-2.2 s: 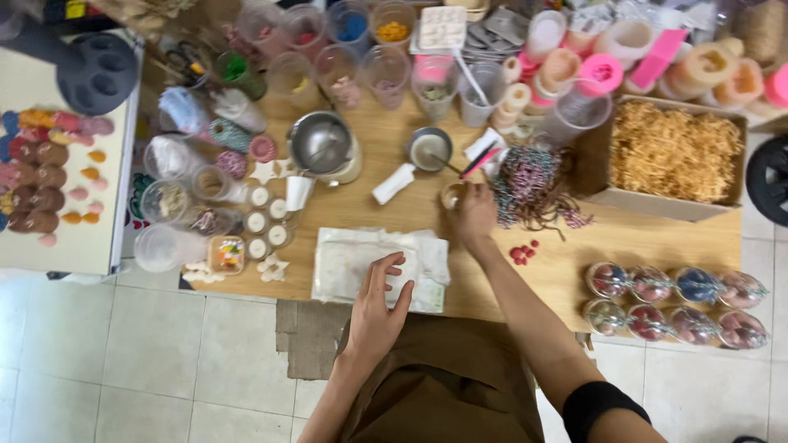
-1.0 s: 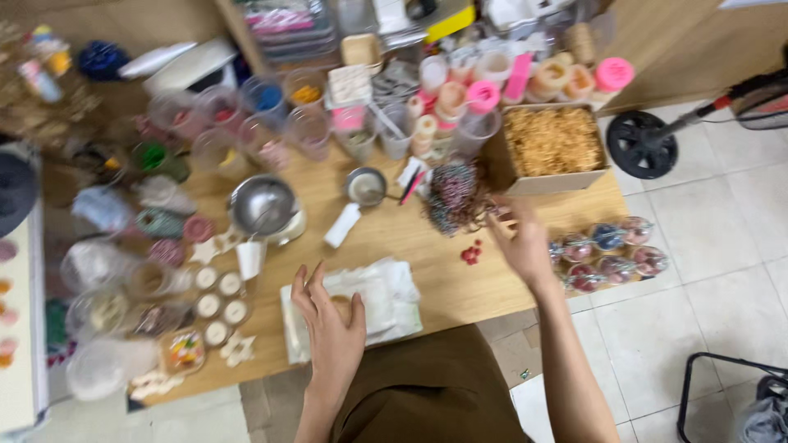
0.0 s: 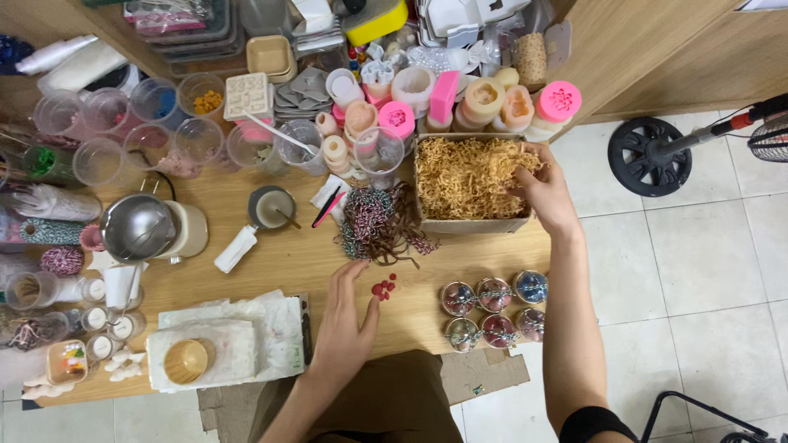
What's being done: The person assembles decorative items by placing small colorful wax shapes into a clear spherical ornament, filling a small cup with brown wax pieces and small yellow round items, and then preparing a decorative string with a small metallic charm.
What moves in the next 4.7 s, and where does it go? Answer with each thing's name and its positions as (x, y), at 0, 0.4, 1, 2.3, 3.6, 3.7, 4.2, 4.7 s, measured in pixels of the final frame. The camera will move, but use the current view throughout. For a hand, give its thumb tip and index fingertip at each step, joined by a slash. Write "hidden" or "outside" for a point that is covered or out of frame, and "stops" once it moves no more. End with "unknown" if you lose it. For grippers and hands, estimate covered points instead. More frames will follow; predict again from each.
clump of tan shredded paper: (517, 166) (506, 164) (546, 150) (467, 173) (297, 243) (295, 248) hidden hidden
left hand: (376, 298)/(363, 260) (476, 203)/(459, 147) (475, 175)/(460, 163) (453, 160)/(471, 152) (279, 207)/(299, 201) (275, 223)/(301, 207) (261, 279)/(295, 247) (220, 319)/(284, 314)
right hand: (518, 169)/(519, 148) (547, 139)/(522, 135) (566, 120)/(557, 108) (485, 147)/(467, 155) (342, 205)/(341, 190) (291, 233)/(297, 199) (184, 317)/(177, 277) (250, 315)/(280, 310)

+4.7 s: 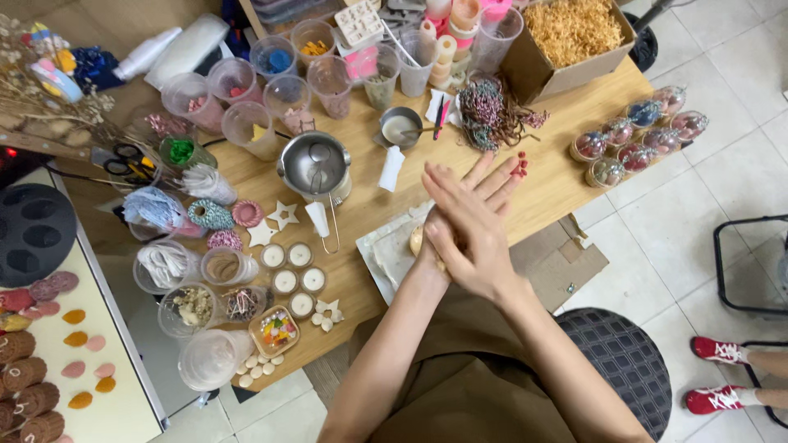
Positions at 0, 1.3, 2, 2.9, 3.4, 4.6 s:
clump of tan shredded paper: hidden hidden (436, 209) (424, 231) stops
left hand: (446, 167)/(492, 149) (431, 217)/(460, 204) (393, 194)/(401, 179) (414, 244)/(414, 235) (420, 240)/(412, 239) (418, 265)/(412, 243)
right hand: (460, 165)/(497, 138) (423, 212)/(404, 199) (440, 220)/(442, 198) (438, 235)/(435, 214) (430, 235)/(432, 223) (435, 258)/(429, 242)

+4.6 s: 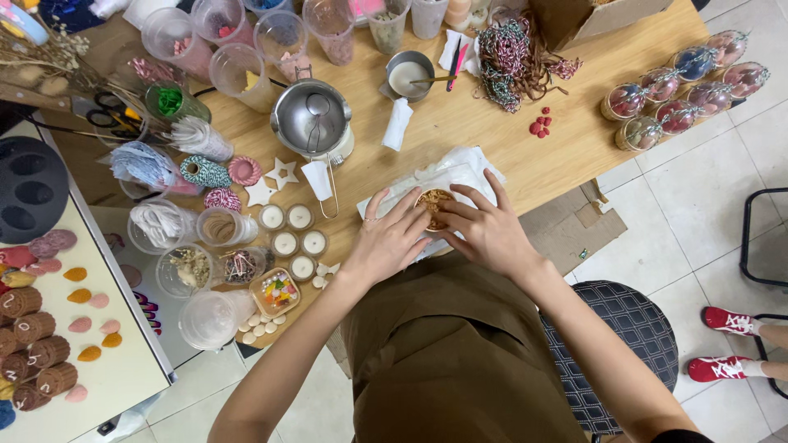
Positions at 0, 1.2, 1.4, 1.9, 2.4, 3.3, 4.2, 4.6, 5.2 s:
small kraft paper cup: (435, 209) (433, 214) (432, 215) (434, 212) (432, 210) (418, 210) (367, 271) (244, 429) outside
clump of tan shredded paper: (435, 208) (434, 210) (432, 213) (437, 212) (433, 206) (423, 206) (383, 244) (288, 351) (172, 408)
left hand: (428, 240)/(423, 217) (433, 245)/(429, 212) (430, 245)/(429, 213) (428, 243)/(430, 204) (424, 239)/(423, 206) (431, 244)/(424, 222) (405, 254)/(353, 216) (321, 344)/(243, 350) (187, 383)/(143, 422)
right hand: (446, 234)/(441, 217) (444, 232)/(443, 218) (444, 234)/(445, 215) (445, 229)/(441, 197) (446, 227)/(446, 201) (433, 225)/(426, 198) (391, 256)/(372, 212) (309, 337)/(268, 315) (128, 331)/(96, 329)

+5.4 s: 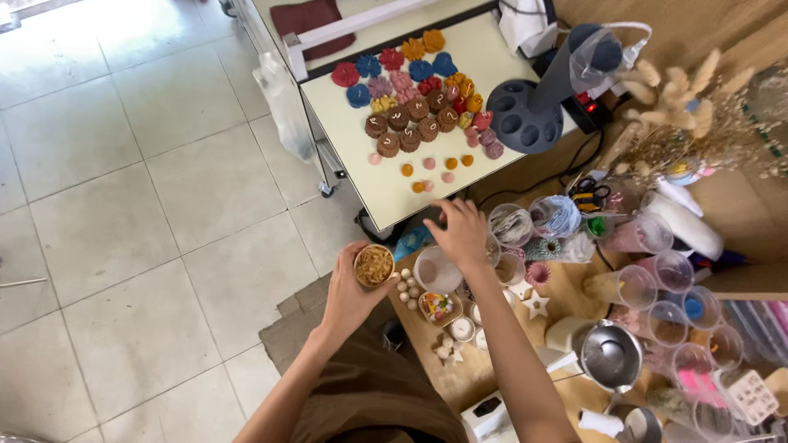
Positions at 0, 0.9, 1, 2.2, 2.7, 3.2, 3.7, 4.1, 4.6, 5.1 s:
small kraft paper cup: (374, 265) (382, 187) (379, 188) (391, 172) (397, 191) (398, 189) (399, 191) (395, 177) stops
clump of tan shredded paper: (374, 265) (381, 187) (376, 189) (389, 173) (395, 194) (394, 193) (395, 195) (393, 182) stops
yellow wax egg: (419, 187) (396, 180) (390, 180) (398, 167) (404, 182) (402, 179) (401, 181) (398, 169) stops
yellow wax egg: (451, 162) (451, 162) (451, 162) (461, 151) (414, 196) (410, 193) (410, 191) (404, 184) (410, 178) (409, 178)
yellow wax egg: (468, 160) (468, 160) (468, 160) (468, 160) (468, 160) (468, 160) (468, 160) (468, 160) (480, 147) (412, 187)
left hand: (394, 279)/(363, 243) (386, 208)/(383, 159) (382, 206)/(383, 161) (392, 180)/(406, 148) (398, 183)/(410, 174) (399, 182)/(403, 172) (398, 184)/(403, 175) (394, 175)/(408, 161) (392, 171)/(402, 162) (392, 175)/(400, 164)
right hand: (427, 224)/(432, 206) (395, 186)/(404, 170) (385, 188)/(397, 175) (457, 149)/(461, 138) (410, 197)/(421, 185) (406, 192)/(415, 182) (406, 189)/(416, 180) (460, 162)/(463, 151) (477, 144)/(488, 132) (408, 184)/(419, 174)

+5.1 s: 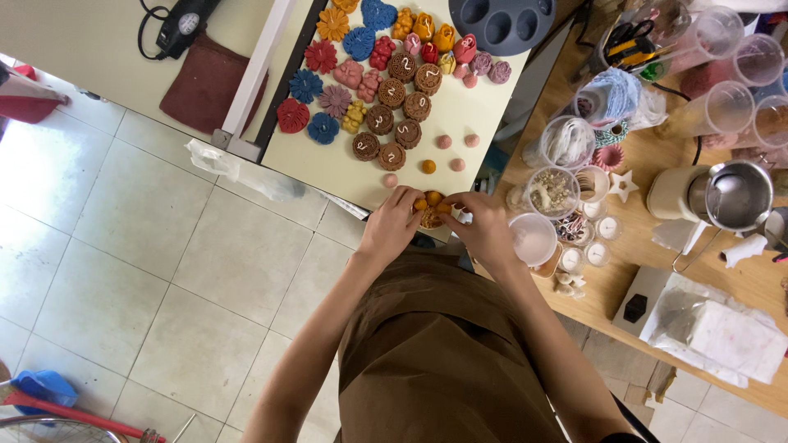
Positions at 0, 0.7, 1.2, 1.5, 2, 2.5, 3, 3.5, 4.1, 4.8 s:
small kraft paper cup: (430, 212) (422, 212) (418, 215) (428, 218) (447, 228) (442, 228) (435, 226) (433, 223) (401, 216) (404, 224)
clump of tan shredded paper: (430, 218) (430, 220) (431, 215) (434, 218) (445, 231) (446, 231) (443, 228) (442, 232) hidden hidden
yellow wax egg: (421, 204) (410, 206) (404, 211) (415, 215) (437, 231) (431, 231) (425, 230) (424, 228) (411, 229) (395, 229)
yellow wax egg: (433, 197) (422, 199) (415, 202) (425, 206) (441, 217) (435, 218) (427, 217) (427, 214) (400, 204) (395, 216)
yellow wax egg: (443, 207) (440, 208) (436, 204) (442, 208) (454, 214) (451, 215) (445, 214) (444, 213) (417, 212) (409, 212)
yellow wax egg: (428, 166) (428, 166) (420, 162) (430, 157) (458, 228) (455, 228) (450, 228) (450, 228) (434, 230) (412, 233)
pink wax egg: (469, 80) (469, 80) (469, 80) (469, 80) (469, 80) (469, 80) (469, 80) (469, 80) (439, 87) (471, 151)
left hand: (420, 212)/(420, 197) (419, 215)/(416, 200) (415, 213)/(412, 196) (423, 219)/(415, 202) (441, 243)/(426, 220) (438, 236)/(425, 224) (437, 236)/(421, 216) (429, 247)/(411, 216) (432, 237)/(417, 187) (426, 246)/(414, 196)
right hand: (444, 216)/(447, 199) (451, 191)/(452, 171) (433, 170)/(420, 159) (431, 164)/(429, 152) (456, 235)/(464, 220) (457, 235)/(462, 220) (454, 233)/(460, 219) (474, 202)/(478, 190) (452, 99)/(463, 85) (494, 146)/(489, 147)

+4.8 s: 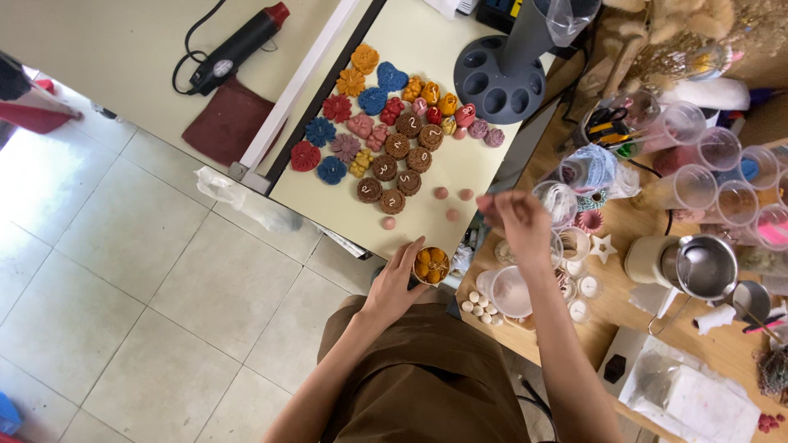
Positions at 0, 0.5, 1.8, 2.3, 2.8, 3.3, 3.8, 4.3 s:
small kraft paper cup: (431, 266) (448, 284) (448, 284) (448, 307) (529, 369) outside outside outside
yellow wax egg: (421, 269) (440, 291) (440, 291) (442, 316) (520, 379) outside outside outside
yellow wax egg: (424, 257) (439, 279) (439, 279) (440, 303) (515, 362) outside outside outside
yellow wax egg: (436, 255) (452, 274) (452, 274) (452, 296) (531, 355) outside outside outside
yellow wax egg: (433, 274) (454, 293) (454, 293) (494, 335) (527, 371) outside outside outside
pink wax egg: (484, 202) (471, 280) (433, 278) (471, 306) (517, 339) outside outside outside
left hand: (427, 286)/(421, 237) (397, 263)/(380, 232) (426, 198)/(428, 192) (422, 245)/(422, 221) (456, 320)/(456, 290) outside outside outside
right hand: (501, 198)/(495, 199) (480, 280)/(481, 275) (448, 292)/(455, 276) (412, 321)/(460, 266) (478, 358)/(545, 311) outside outside outside

